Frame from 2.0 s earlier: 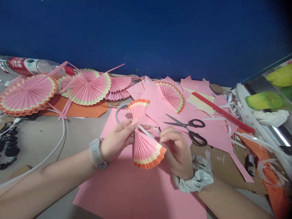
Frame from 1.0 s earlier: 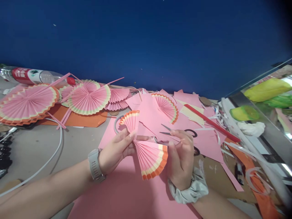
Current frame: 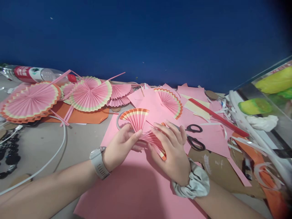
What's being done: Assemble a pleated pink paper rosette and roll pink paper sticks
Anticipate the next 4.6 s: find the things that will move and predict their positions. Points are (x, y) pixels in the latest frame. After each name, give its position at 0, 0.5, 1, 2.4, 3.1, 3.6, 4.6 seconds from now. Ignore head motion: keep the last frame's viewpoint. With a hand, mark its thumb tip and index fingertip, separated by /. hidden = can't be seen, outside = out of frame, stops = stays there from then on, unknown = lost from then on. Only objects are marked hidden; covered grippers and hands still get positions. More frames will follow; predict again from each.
pleated pink half-circle fan with orange and yellow edge: (143, 129) (146, 129) (147, 127) (152, 134) stops
left hand: (145, 130)/(139, 133) (146, 131)/(139, 134) (145, 134)/(141, 138) (147, 139)/(140, 143) (147, 139)/(142, 145) (147, 139)/(139, 145) (149, 143)/(141, 146)
right hand: (152, 144)/(151, 130) (151, 145)/(170, 116) (155, 145)/(158, 118) (165, 129)/(163, 132) stops

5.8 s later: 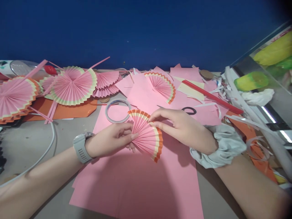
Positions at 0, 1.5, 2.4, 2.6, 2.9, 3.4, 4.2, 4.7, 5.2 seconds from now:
pleated pink half-circle fan with orange and yellow edge: (146, 133) (144, 128) (144, 128) (143, 128) (142, 125) stops
left hand: (139, 137)/(134, 141) (137, 127)/(137, 134) (140, 133)/(140, 138) (137, 128)/(139, 135) (133, 122)/(136, 129) (133, 122)/(136, 130) (134, 120)/(135, 133) (135, 125)/(140, 137) (134, 125)/(145, 134)
right hand: (154, 122)/(150, 123) (152, 125)/(152, 127) (145, 133)/(141, 133) (149, 128)/(147, 128) (157, 122)/(155, 120) (158, 124)/(155, 122) (156, 123)/(154, 123) (145, 129)/(144, 129) (143, 129)/(141, 128)

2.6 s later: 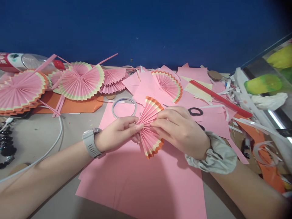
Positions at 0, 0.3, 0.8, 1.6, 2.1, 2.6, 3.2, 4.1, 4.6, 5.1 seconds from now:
pleated pink half-circle fan with orange and yellow edge: (149, 126) (149, 123) (150, 122) (152, 123) (151, 122) (151, 122) (153, 119) stops
left hand: (144, 125)/(145, 132) (140, 119)/(142, 126) (140, 119)/(142, 127) (141, 118)/(142, 130) (142, 122)/(146, 135) (142, 123)/(151, 132) (138, 122)/(155, 122) (148, 132)/(150, 124) (148, 131)/(151, 125) (148, 130)/(150, 123)
right hand: (156, 126)/(153, 126) (164, 121)/(162, 118) (166, 123)/(163, 120) (163, 122)/(161, 121) (152, 126)/(151, 127) (150, 127)/(148, 126) (153, 124)/(148, 125) (151, 126)/(146, 124) (151, 123)/(147, 124) (151, 123)/(147, 123)

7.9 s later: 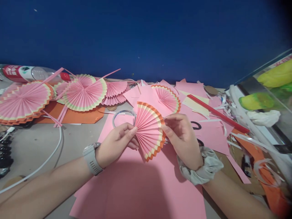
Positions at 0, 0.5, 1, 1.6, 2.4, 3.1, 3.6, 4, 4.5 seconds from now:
pleated pink half-circle fan with orange and yellow edge: (149, 130) (149, 132) (149, 132) (149, 134) (149, 136) (147, 149) (145, 138) (138, 121) (146, 124)
left hand: (138, 128)/(137, 135) (136, 126)/(136, 136) (135, 127)/(137, 135) (136, 127)/(135, 137) (137, 143)/(140, 129) (133, 142)/(134, 145) (139, 135)/(139, 130) (132, 122)/(133, 129) (118, 115)/(124, 119)
right hand: (163, 127)/(165, 122) (160, 134)/(160, 134) (162, 132)/(161, 133) (161, 133)/(160, 134) (160, 133)/(160, 135) (155, 141)/(157, 142) (159, 137)/(159, 132) (154, 133)/(160, 138) (168, 124)/(169, 134)

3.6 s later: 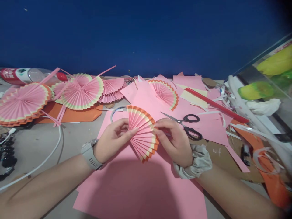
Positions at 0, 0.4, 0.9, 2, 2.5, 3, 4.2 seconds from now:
pleated pink half-circle fan with orange and yellow edge: (142, 133) (135, 116) (143, 119) (143, 134) (148, 148) (148, 158) (156, 127)
left hand: (137, 129)/(137, 125) (128, 117)/(131, 125) (114, 111)/(121, 115) (132, 125)/(133, 128) (140, 137)/(137, 142) (142, 144)/(144, 147) (138, 129)/(138, 133)
right hand: (156, 131)/(155, 126) (151, 127)/(157, 132) (165, 117)/(166, 127) (160, 125)/(161, 131) (150, 131)/(155, 139) (144, 138)/(150, 146) (172, 123)/(178, 126)

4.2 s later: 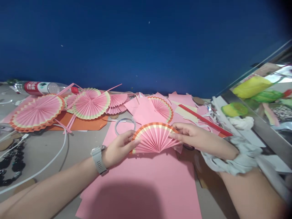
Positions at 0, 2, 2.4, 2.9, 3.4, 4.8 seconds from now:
pleated pink half-circle fan with orange and yellow edge: (155, 137) (140, 110) (140, 110) (142, 105) (142, 100) (146, 105)
thin roll of double-sided tape: (125, 127) (124, 128) (126, 139) (126, 137) (126, 137) (129, 145)
right hand: (168, 134)/(173, 137) (115, 146)/(115, 139) (138, 146)/(134, 139) (146, 126)/(144, 119) (145, 115)/(143, 103) (136, 155)/(135, 155)

